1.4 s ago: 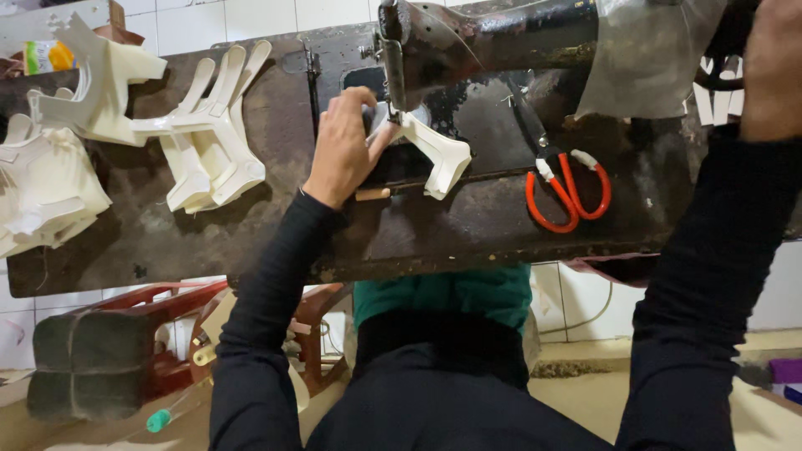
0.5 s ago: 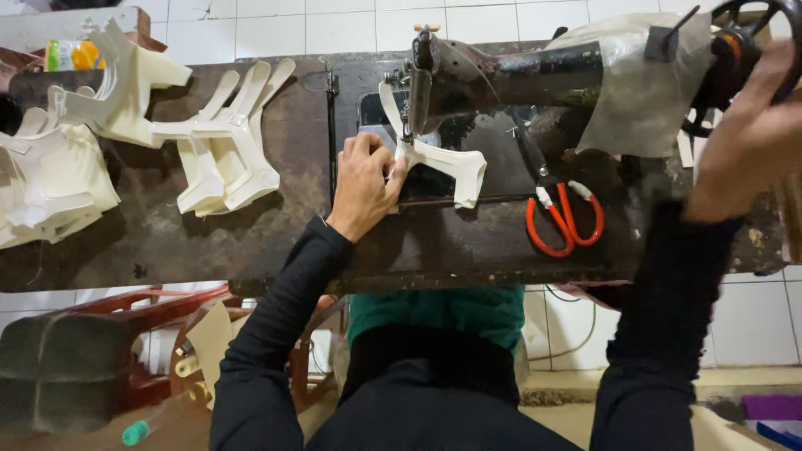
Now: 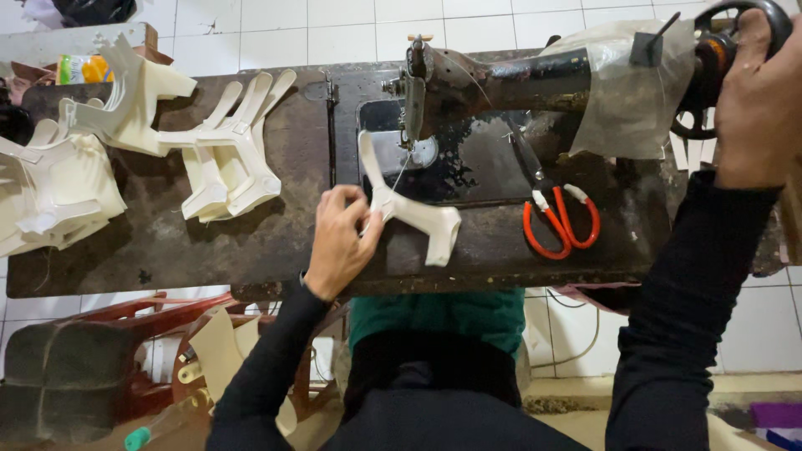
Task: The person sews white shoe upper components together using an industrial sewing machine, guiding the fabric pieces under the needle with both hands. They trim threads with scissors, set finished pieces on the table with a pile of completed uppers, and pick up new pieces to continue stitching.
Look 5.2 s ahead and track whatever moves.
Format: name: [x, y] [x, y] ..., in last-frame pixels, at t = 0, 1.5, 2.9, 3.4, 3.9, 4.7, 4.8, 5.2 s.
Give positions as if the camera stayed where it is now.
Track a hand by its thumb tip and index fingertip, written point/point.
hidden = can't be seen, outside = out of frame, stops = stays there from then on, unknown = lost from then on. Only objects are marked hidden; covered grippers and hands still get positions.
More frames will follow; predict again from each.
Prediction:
white Y-shaped shoe upper: [411, 212] [375, 159] [386, 123] [385, 121] [368, 172] [399, 191] [407, 193] [445, 164]
black sewing machine handwheel: [733, 69] [694, 93] stops
left hand: [377, 213]/[365, 221] [409, 195]/[402, 184] [387, 175]/[395, 159] [386, 173]/[396, 157] [424, 195]/[406, 166] [397, 175]/[387, 151] [402, 181]/[390, 153] [414, 194]/[397, 148]
right hand: [753, 47]/[771, 38] [424, 161]/[433, 161] [450, 124]/[441, 111] [452, 132]/[451, 115] [448, 141]/[446, 131] [449, 125]/[440, 115] stops

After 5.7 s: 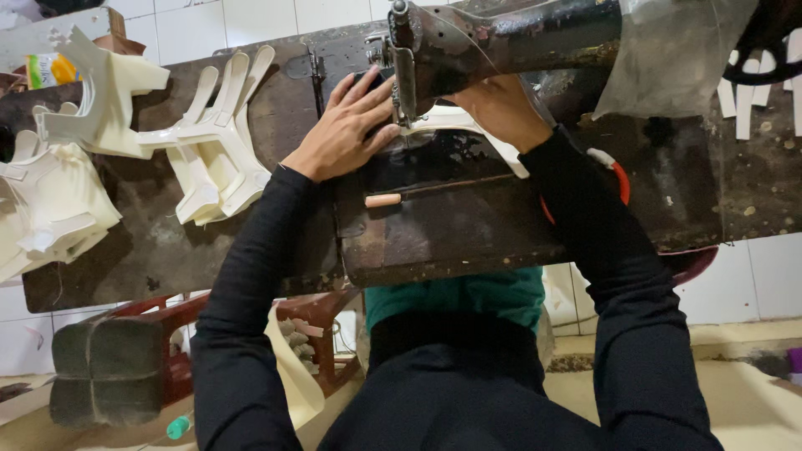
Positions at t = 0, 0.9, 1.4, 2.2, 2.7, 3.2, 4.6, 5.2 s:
white Y-shaped shoe upper: [451, 118] [364, 110] [355, 129] [354, 120] [358, 90] [341, 87] [274, 83] [274, 83]
bunch of white shoe uppers: [219, 158] [219, 158] [219, 158] [219, 158] [219, 158] [219, 158] [256, 144] [251, 115]
left hand: [396, 128]/[400, 96] [409, 169]/[395, 136] [405, 165]/[390, 139] [405, 154]/[390, 118] [396, 133]/[390, 78] [392, 136]/[375, 106] [239, 165]/[197, 162] [256, 171]/[187, 160]
right hand: [444, 95]/[438, 80] [446, 96]/[440, 85] [452, 86]/[443, 80] [447, 89]/[439, 86] [707, 46]/[705, 23] [676, 3]/outside [275, 122]/[290, 93] [285, 122]/[282, 74]

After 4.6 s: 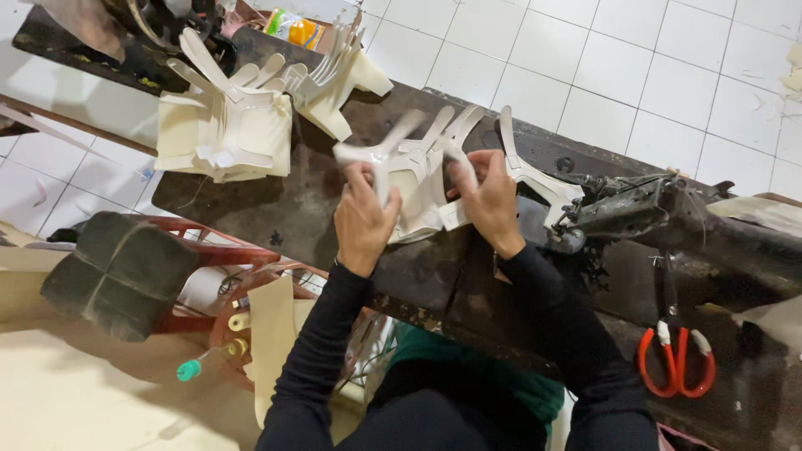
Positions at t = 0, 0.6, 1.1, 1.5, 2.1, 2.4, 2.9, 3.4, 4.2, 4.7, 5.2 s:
white U-shaped shoe upper piece: hidden hidden hidden hidden hidden [349, 64] [547, 164] [479, 200] [452, 167] [464, 168] [469, 163]
bunch of white shoe uppers: [426, 182] [447, 163] [533, 118] [432, 182] [410, 189] [408, 188] [420, 186] [415, 183] [402, 185] [406, 171] [441, 189]
white Y-shaped shoe upper: [377, 160] [377, 158] [358, 165] [392, 156] [367, 154] [367, 154] [367, 154] [367, 154] [367, 154] [367, 154] [370, 162]
left hand: [400, 188]/[367, 167] [410, 200]/[367, 164] [388, 195]/[356, 176] [398, 184]/[383, 168] [320, 90]/[311, 74] [355, 121]/[349, 102] [450, 216]/[431, 207] [415, 192]/[381, 181] [403, 173]/[375, 161] [391, 177]/[381, 172] [375, 184]/[359, 172]
right hand: [447, 172]/[468, 155] [458, 178]/[482, 144] [544, 138]/[581, 113] [447, 177]/[467, 145] [426, 193]/[439, 165] [430, 182]/[440, 159] [517, 185]/[530, 185] [468, 222]/[475, 217] [441, 189]/[449, 202] [454, 191]/[451, 193] [449, 195]/[451, 189]

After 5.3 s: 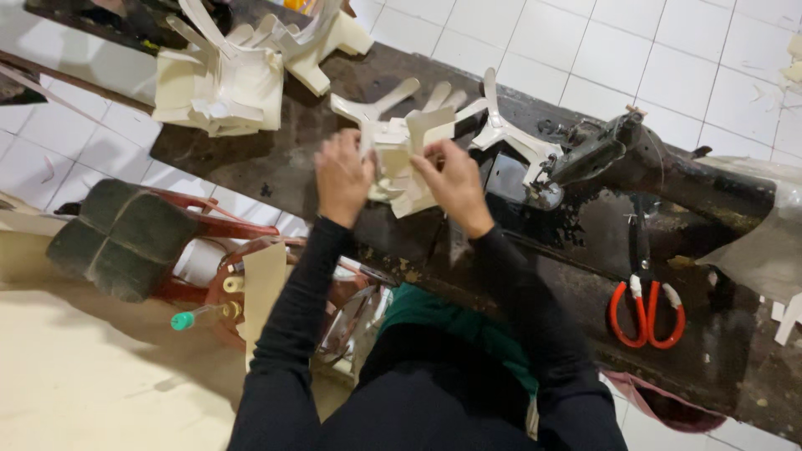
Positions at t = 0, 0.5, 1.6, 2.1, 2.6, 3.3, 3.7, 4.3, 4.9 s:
white Y-shaped shoe upper: [516, 139] [516, 139] [516, 139] [516, 139] [516, 139] [516, 139] [516, 139] [516, 139] [558, 98]
white U-shaped shoe upper piece: [432, 128] [417, 105] [546, 247] [544, 252] [555, 255] [563, 242] [565, 239] [568, 220] [568, 220]
red-handled scissors: [642, 279] [642, 279] [642, 279] [642, 279] [642, 279] [642, 279] [642, 279] [648, 300] [606, 244]
bunch of white shoe uppers: [411, 163] [392, 147] [377, 139] stops
left hand: [371, 154]/[358, 134] [354, 153]/[352, 136] [518, 237]/[524, 225] [507, 239]/[520, 228] [509, 244]/[524, 232] [521, 230]/[524, 220] [524, 224]/[526, 215] [513, 184]/[515, 171] [572, 96]/[565, 73]
right hand: [415, 157]/[423, 153] [410, 138]/[415, 140] [558, 239]/[558, 239] [536, 222]/[551, 206] [554, 213]/[566, 217] [579, 189]/[583, 183] [613, 248]/[638, 228] [625, 310]/[657, 287] [570, 249]/[603, 247]

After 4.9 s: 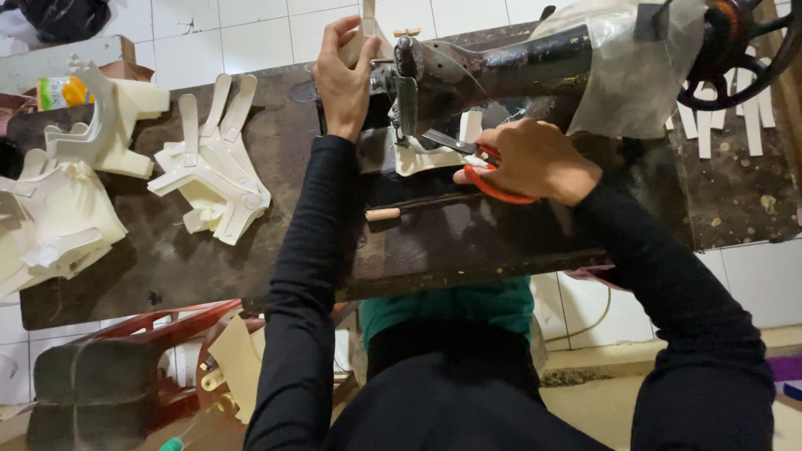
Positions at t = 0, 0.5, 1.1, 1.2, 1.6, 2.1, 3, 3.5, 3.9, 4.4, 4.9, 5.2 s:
white Y-shaped shoe upper: [366, 40] [354, 36] [217, 138] [224, 155] [238, 164] stops
white U-shaped shoe upper piece: [436, 157] [436, 157] [436, 157] [436, 157] [441, 154] [444, 138] [453, 137] [443, 162] [441, 164] [435, 160] [421, 167] [419, 164]
red-handled scissors: [482, 158] [459, 167] [533, 186] [534, 186] [570, 173] stops
left hand: [377, 31]/[357, 11] [372, 27]/outside [222, 126]/[200, 105] [220, 133]/[189, 107] [407, 175]/[408, 156] [416, 168]/[422, 142] [444, 159]/[446, 131] [443, 189]/[448, 160] [442, 188]/[446, 162] [436, 191]/[442, 163] [405, 192]/[416, 172] [403, 182]/[410, 163]
right hand: [459, 179]/[492, 158] [458, 177]/[490, 158] [537, 191]/[566, 161] [543, 192]/[569, 160] [490, 181]/[512, 132] [441, 156]/[450, 127] [443, 152]/[446, 139] [461, 116]/[465, 111] [455, 122]/[457, 128] [450, 129]/[448, 134] [452, 125]/[452, 120] [441, 205]/[458, 184]

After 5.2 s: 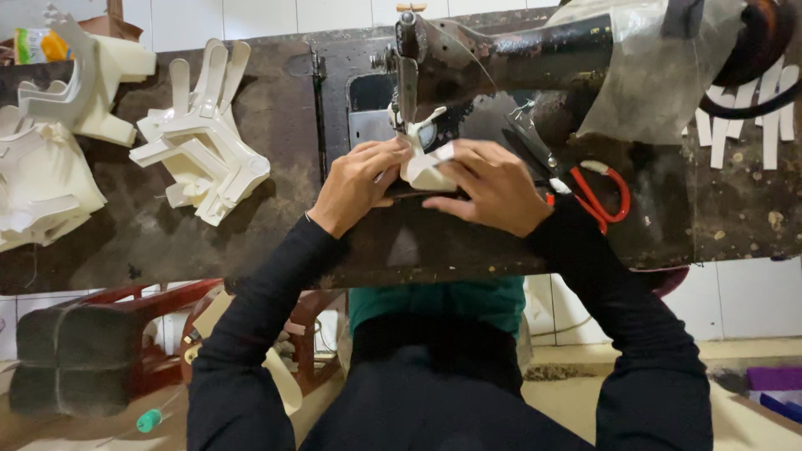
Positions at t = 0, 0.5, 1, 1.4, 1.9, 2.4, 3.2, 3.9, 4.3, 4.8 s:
white U-shaped shoe upper piece: [416, 153] [413, 148] [412, 143] [414, 143] [412, 139] [414, 129] [359, 107] [358, 145] [348, 131] [350, 96]
left hand: [399, 169]/[408, 151] [413, 189]/[421, 166] [409, 182]/[420, 158] [402, 171]/[414, 149] [394, 159]/[403, 141] [395, 151]/[390, 118] [389, 155]/[381, 135] [412, 157]/[389, 133] [397, 145]/[381, 123] [394, 135]/[382, 120]
right hand: [437, 197]/[456, 176] [447, 193]/[440, 177] [451, 186]/[442, 168] [450, 181]/[438, 160] [441, 187]/[425, 167] [442, 102]/[445, 96] [445, 99]/[437, 109] [444, 106]/[437, 106] [438, 115]/[434, 107] unknown

